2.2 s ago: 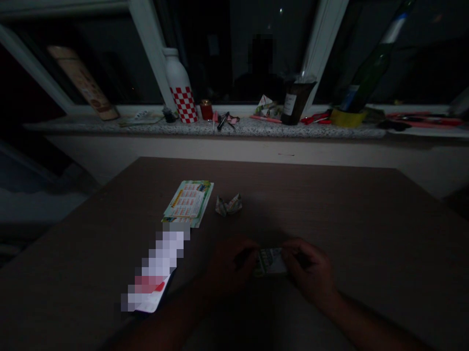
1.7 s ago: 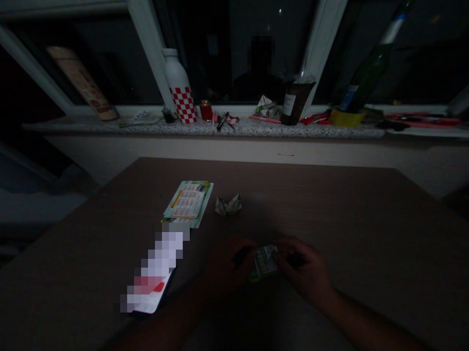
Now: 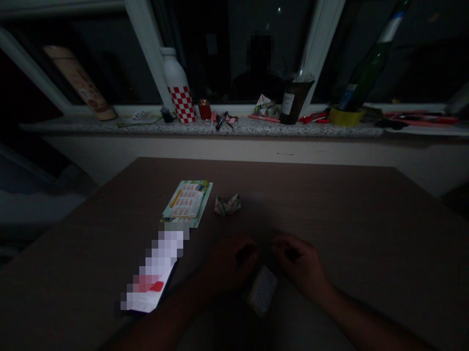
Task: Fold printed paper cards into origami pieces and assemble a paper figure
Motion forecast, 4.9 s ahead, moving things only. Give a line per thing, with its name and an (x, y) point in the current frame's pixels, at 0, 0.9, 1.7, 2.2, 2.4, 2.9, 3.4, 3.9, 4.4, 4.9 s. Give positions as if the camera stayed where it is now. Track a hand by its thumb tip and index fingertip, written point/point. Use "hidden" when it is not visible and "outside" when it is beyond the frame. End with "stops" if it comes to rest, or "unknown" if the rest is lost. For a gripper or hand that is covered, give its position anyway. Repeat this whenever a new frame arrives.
printed paper card for origami: (262, 291) (257, 258) (258, 262) (260, 253) (259, 247) (255, 247) (257, 251) (257, 251) (258, 252) (261, 252)
left hand: (255, 257)/(258, 253) (252, 248)/(251, 241) (250, 251)/(258, 253) (250, 249)/(254, 241) (248, 245)/(250, 242) (251, 248)/(253, 235) (246, 256)/(257, 252) (247, 260)/(259, 262) (253, 253)/(253, 255) (252, 250)/(252, 252)
right hand: (273, 247)/(270, 248) (260, 283)/(260, 247) (267, 257)/(261, 247) (271, 251)/(266, 243) (278, 251)/(268, 251) (264, 265)/(258, 265) (267, 260)/(260, 253) (269, 260)/(259, 252) (270, 257)/(258, 251) (266, 263)/(259, 248)

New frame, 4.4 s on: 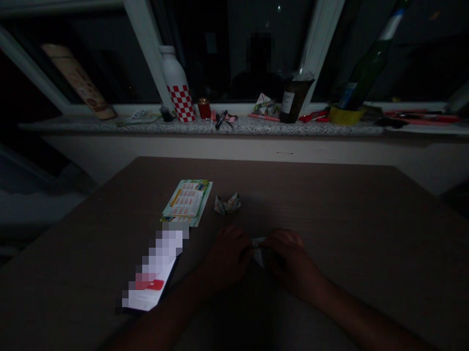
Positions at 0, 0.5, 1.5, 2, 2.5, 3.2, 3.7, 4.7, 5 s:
left hand: (253, 251)/(253, 254) (251, 249)/(252, 251) (253, 246)/(255, 249) (252, 246)/(256, 248) (254, 244)/(255, 247) (251, 246)/(252, 250) (252, 246)/(253, 249) stops
right hand: (270, 256)/(258, 250) (266, 261)/(259, 246) (266, 264)/(258, 243) (267, 263)/(258, 246) (269, 265)/(256, 246) (272, 267)/(256, 245) (271, 266)/(257, 243) (269, 265)/(255, 249) (266, 263)/(253, 248)

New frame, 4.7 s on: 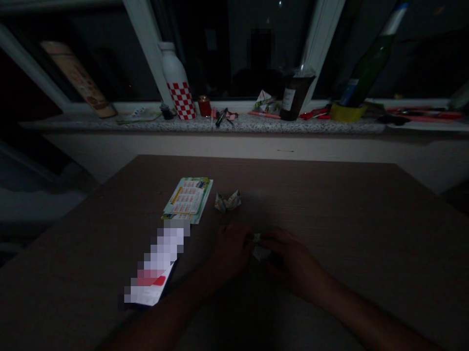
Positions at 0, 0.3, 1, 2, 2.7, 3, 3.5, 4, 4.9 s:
printed paper card for origami: (259, 250) (257, 247) (257, 247) (260, 246) (262, 265) (267, 263) (267, 255) (266, 269) (280, 242)
left hand: (252, 242)/(252, 241) (256, 253)/(253, 243) (241, 244)/(248, 241) (256, 249)/(258, 250) (258, 267)/(258, 271) (259, 264)/(254, 270) (259, 258)/(261, 250) (260, 269)/(260, 271) (253, 271)/(253, 271)
right hand: (269, 262)/(255, 246) (266, 259)/(253, 244) (268, 262)/(255, 246) (266, 250)/(263, 253) (271, 268)/(267, 276) (278, 259)/(273, 265) (278, 249)/(272, 251) (269, 267)/(273, 278) (294, 231)/(288, 236)

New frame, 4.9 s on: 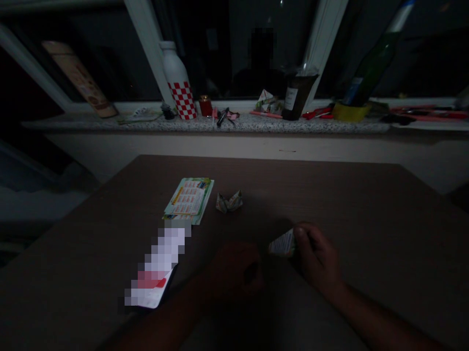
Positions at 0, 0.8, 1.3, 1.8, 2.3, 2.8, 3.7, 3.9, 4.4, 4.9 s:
printed paper card for origami: (283, 245) (268, 259) (270, 262) (271, 285) (269, 292) (276, 275) (275, 263) (275, 261) (271, 266) (268, 258)
left hand: (255, 274)/(255, 274) (262, 257)/(261, 261) (263, 259)/(263, 262) (267, 271)/(264, 272) (265, 274)/(260, 282) (266, 279)/(261, 289) (264, 255)/(251, 270) (262, 251)/(244, 267) (272, 283)/(274, 255) (269, 274)/(269, 259)
right hand: (297, 233)/(290, 238) (274, 251)/(269, 253) (275, 255)/(272, 261) (272, 265)/(280, 281) (269, 263)/(279, 282) (275, 246)/(279, 263) (276, 240)/(280, 256) (277, 239)/(282, 255) (270, 245)/(269, 245) (268, 255)/(260, 247)

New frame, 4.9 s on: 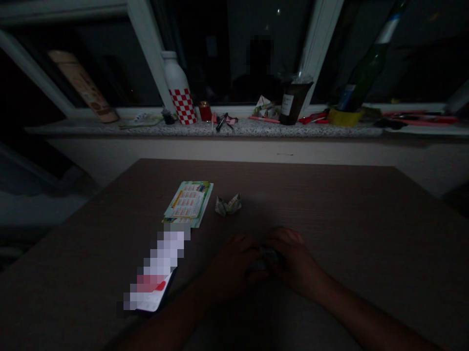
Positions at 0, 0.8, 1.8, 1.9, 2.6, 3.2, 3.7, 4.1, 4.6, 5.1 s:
printed paper card for origami: (267, 259) (267, 260) (265, 260) (264, 259) (265, 243) (269, 246) (267, 244) (264, 243) (262, 248) (263, 248)
left hand: (268, 275)/(268, 261) (262, 265)/(264, 263) (259, 259)/(261, 259) (259, 258)/(260, 257) (258, 253)/(258, 246) (261, 257)/(261, 258) (259, 255)/(261, 256) (258, 250)/(257, 252) (263, 259)/(265, 247) (263, 256)/(268, 254)
right hand: (267, 257)/(259, 249) (271, 263)/(262, 253) (267, 252)/(265, 254) (266, 253)/(265, 254) (276, 245)/(273, 249) (279, 244)/(279, 249) (272, 254)/(272, 254) (274, 250)/(273, 251) (271, 254)/(270, 256) (270, 254)/(268, 254)

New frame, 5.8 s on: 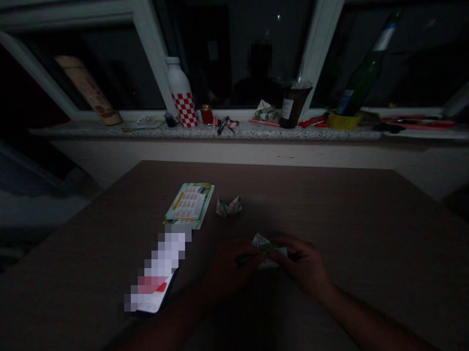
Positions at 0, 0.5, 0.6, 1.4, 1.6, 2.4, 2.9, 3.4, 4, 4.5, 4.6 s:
printed paper card for origami: (265, 250) (265, 252) (265, 253) (268, 252) (269, 250) (265, 253) (266, 253) (262, 249) (260, 247) (264, 239) (264, 239)
left hand: (263, 258)/(265, 259) (262, 259)/(256, 254) (262, 261)/(256, 256) (258, 256)/(259, 254) (255, 256)/(261, 250) (263, 258)/(257, 241) (261, 256)/(256, 242) (258, 248)/(251, 237) (261, 252)/(253, 236) (252, 243)/(250, 230) (252, 243)/(249, 228)
right hand: (269, 253)/(268, 245) (269, 253)/(269, 248) (269, 253)/(269, 249) (274, 248)/(274, 246) (275, 247)/(275, 245) (273, 250)/(274, 248) (266, 260)/(265, 247) (271, 251)/(273, 229) (272, 248)/(275, 229) (282, 239)/(284, 223) (285, 237)/(284, 223)

